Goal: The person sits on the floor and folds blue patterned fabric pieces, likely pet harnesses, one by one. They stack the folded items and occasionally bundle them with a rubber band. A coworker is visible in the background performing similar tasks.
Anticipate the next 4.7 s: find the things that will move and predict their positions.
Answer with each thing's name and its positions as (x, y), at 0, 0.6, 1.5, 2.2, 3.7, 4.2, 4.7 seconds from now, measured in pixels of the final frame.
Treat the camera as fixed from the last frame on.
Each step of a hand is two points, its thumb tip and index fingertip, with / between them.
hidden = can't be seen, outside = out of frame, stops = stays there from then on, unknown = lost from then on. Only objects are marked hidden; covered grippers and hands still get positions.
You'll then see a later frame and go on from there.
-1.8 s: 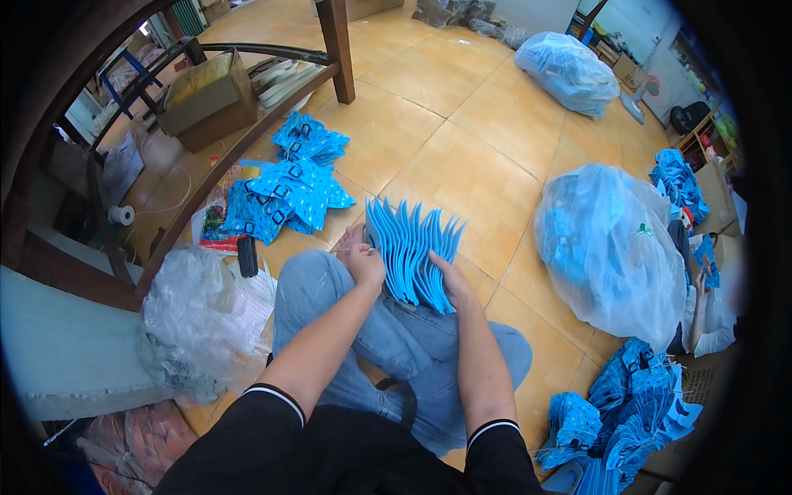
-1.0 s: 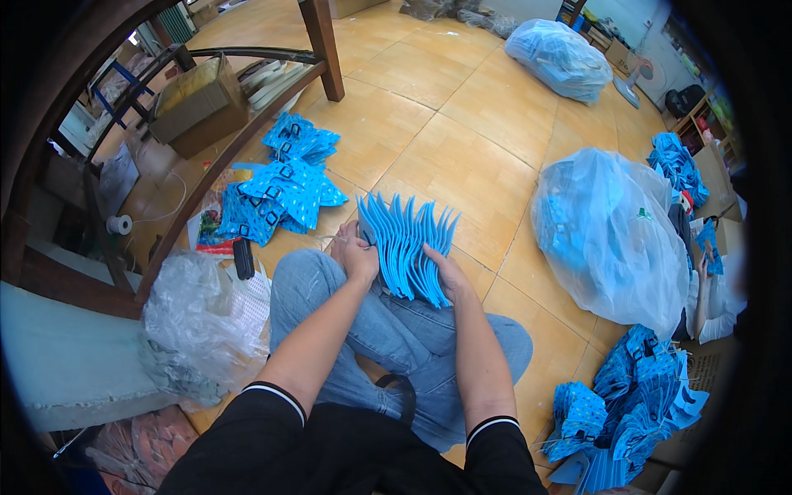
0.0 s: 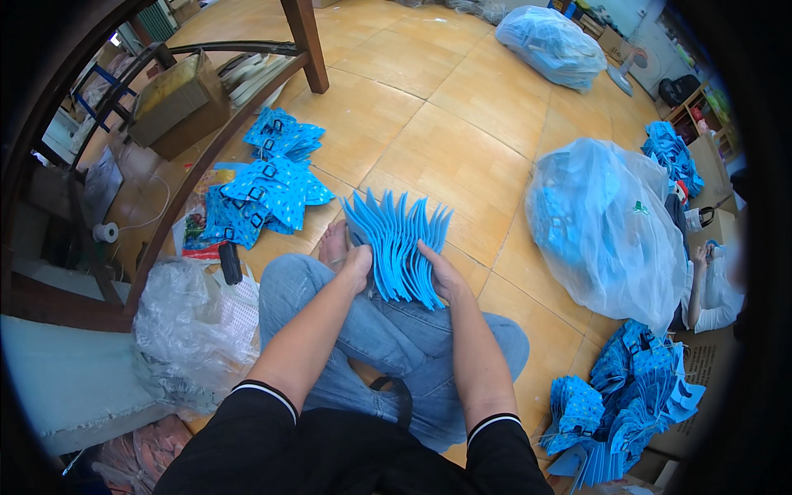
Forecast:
left hand: (375, 246)/(384, 248) (369, 244)/(377, 242) (383, 244)/(394, 246) (380, 246)/(388, 248) (367, 247)/(374, 244) (360, 245)/(364, 237) (395, 261)/(394, 238)
right hand: (419, 241)/(407, 245) (418, 239)/(403, 245) (419, 233)/(398, 240) (422, 231)/(398, 237) (420, 230)/(405, 236) (445, 230)/(424, 243) (428, 247)/(425, 249)

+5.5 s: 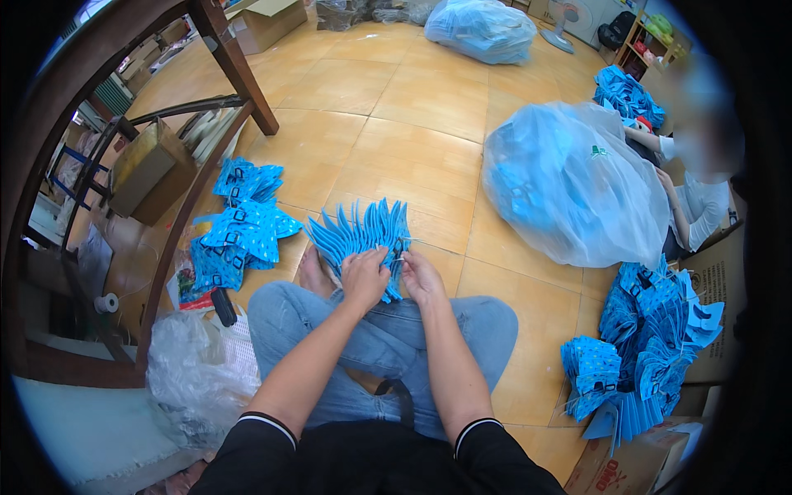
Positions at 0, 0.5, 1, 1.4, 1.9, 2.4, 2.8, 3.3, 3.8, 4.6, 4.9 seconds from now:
stack of blue patterned fabric pieces: (364, 241) (365, 241) (355, 247) (361, 240) (359, 243) (358, 241) (357, 247) (362, 248) (353, 244) (353, 244) (341, 242)
thin white tie string: (403, 247) (390, 259) (391, 255) (398, 255) (390, 257) (392, 256) (389, 264) (370, 261) (384, 257) (408, 281) (405, 275)
left hand: (384, 268)/(385, 249) (380, 265)/(379, 249) (388, 239)/(385, 212) (391, 259)/(397, 226) (385, 263)/(390, 224) (385, 263)/(390, 232) (381, 256)/(382, 246) (367, 228)/(369, 229) (383, 237)/(381, 234) (413, 270)/(411, 266) (403, 250)/(401, 245)
right hand: (408, 251)/(408, 249) (397, 255)/(391, 256) (391, 256)/(382, 259) (401, 253)/(388, 257) (391, 255)/(388, 260) (393, 255)/(391, 258) (402, 251)/(400, 252) (370, 268)/(367, 261) (381, 265)/(380, 269) (388, 273)/(385, 272) (396, 268)/(392, 271)

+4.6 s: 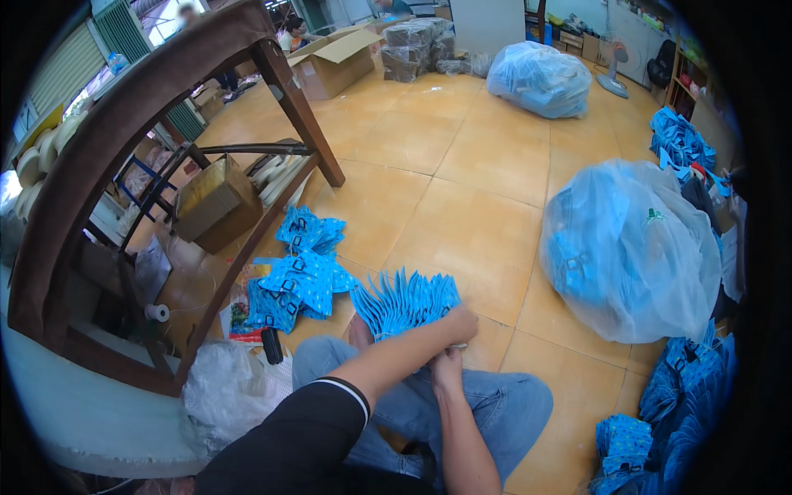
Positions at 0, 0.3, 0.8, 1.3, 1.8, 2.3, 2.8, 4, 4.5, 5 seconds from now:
stack of blue patterned fabric pieces: (406, 306) (394, 304) (412, 306) (409, 306) (408, 305) (409, 301) (414, 304) (411, 313) (403, 317) (406, 423)
thin white tie string: (455, 348) (453, 342) (448, 331) (441, 325) hidden hidden hidden (424, 330) (413, 334) (412, 407)
left hand: (462, 337)/(461, 332) (454, 317)/(453, 312) (434, 331)/(433, 327) (438, 334)/(439, 330) (446, 324)/(439, 329) (445, 331)/(445, 329) (443, 335)/(446, 331) (407, 315)/(414, 317) (371, 326)/(382, 324) (406, 394)/(423, 390)
right hand: (436, 339)/(433, 338) (445, 335)/(440, 337) (457, 329)/(446, 331) (447, 323)/(449, 316) (448, 329)/(449, 324) (457, 326)/(450, 321) (451, 324)/(443, 324) (447, 322)/(442, 320) (457, 319)/(448, 318) (425, 417)/(418, 414)

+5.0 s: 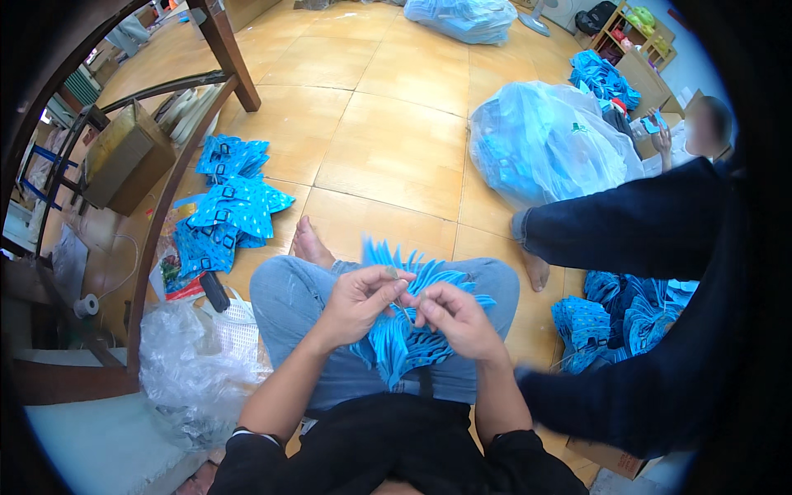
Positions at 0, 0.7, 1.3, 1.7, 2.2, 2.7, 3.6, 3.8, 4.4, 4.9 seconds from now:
stack of blue patterned fabric pieces: (406, 316) (398, 313) (396, 309) (396, 307) (389, 304) (392, 307) (386, 301) (386, 302) (370, 301) (416, 269)
thin white tie string: (407, 297) (424, 311) (411, 325) (396, 322) (401, 324) (397, 341) (381, 326) (384, 333) (343, 304) (471, 277)
left hand: (401, 282)/(412, 278) (416, 317)/(416, 307) (397, 336)/(394, 332) (386, 336)/(390, 326) (391, 332)/(392, 330) (384, 337)/(389, 331) (375, 329)/(379, 322) (369, 327)/(375, 321) (301, 261)/(302, 248) (411, 314)/(400, 275)
right hand: (425, 302)/(414, 303) (429, 317)/(415, 317) (429, 333)/(419, 325) (423, 336)/(410, 330) (410, 331)/(410, 324) (418, 334)/(416, 324) (389, 333)/(390, 333) (394, 338)/(401, 334) (434, 333)/(442, 327) (439, 353)/(458, 285)

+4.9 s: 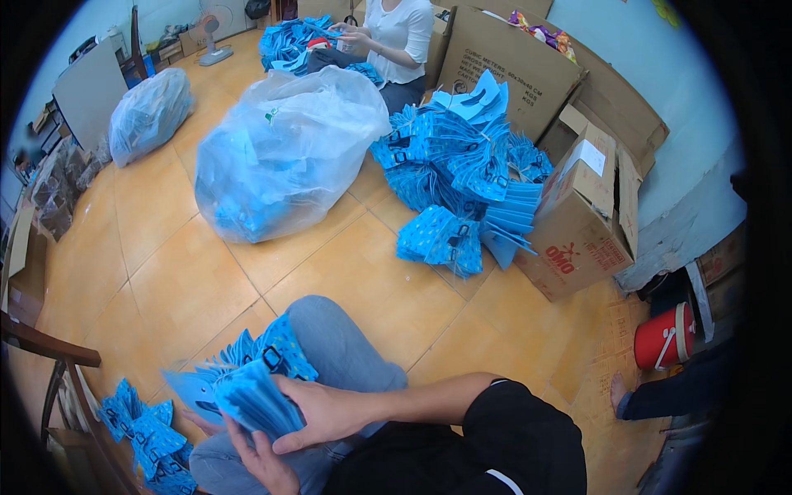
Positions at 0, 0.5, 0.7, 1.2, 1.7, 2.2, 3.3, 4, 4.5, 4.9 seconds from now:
stack of blue patterned fabric pieces: (250, 381) (333, 233) (380, 211) stops
thin white tie string: (282, 345) (333, 217) hidden hidden hidden hidden hidden hidden hidden hidden
large translucent plastic bag of blue pieces: (288, 151) (288, 151) (288, 151) (288, 151) (277, 164) (281, 165) (244, 187) stops
tied bundle of blue patterned fabric pieces: hidden hidden hidden hidden hidden hidden (170, 90) (204, 427) (239, 426) (264, 392)
left hand: (258, 429)/(231, 408) (253, 413)/(236, 387) (211, 431)/(195, 417) (200, 448)/(194, 450) (198, 441)/(193, 445) (201, 447)/(197, 451) (209, 424)/(195, 419) (217, 468)/(221, 430) (228, 434)/(213, 418) (252, 420)/(241, 406)
right hand: (280, 450)/(255, 384) (380, 245)/(389, 206) (430, 214)/(447, 193) (332, 137)/(353, 117) (260, 178)/(263, 186) (287, 190)/(288, 173) (222, 120)/(225, 105) outside/(235, 489) (264, 390)/(250, 359) (289, 358)/(290, 312)

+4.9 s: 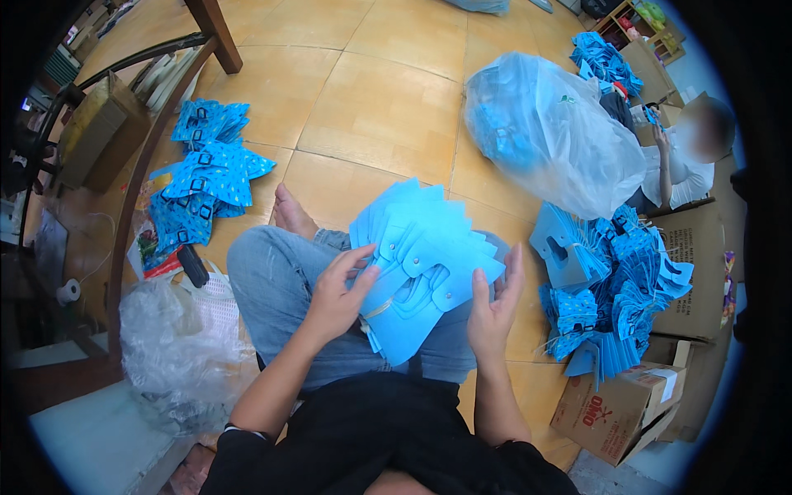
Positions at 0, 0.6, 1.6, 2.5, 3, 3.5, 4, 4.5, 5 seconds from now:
tied bundle of blue patterned fabric pieces: (421, 266) (408, 245) (370, 194) (378, 209) stops
left hand: (379, 272)/(374, 249) (344, 280)/(348, 267) (369, 215)/(356, 186) (403, 257)/(402, 241) (401, 249)/(401, 238) stops
right hand: (480, 272)/(513, 246) (365, 332)/(387, 269) (401, 209)/(405, 200) (421, 264)/(424, 260) (409, 254)/(412, 237) (416, 247)/(416, 239) stops

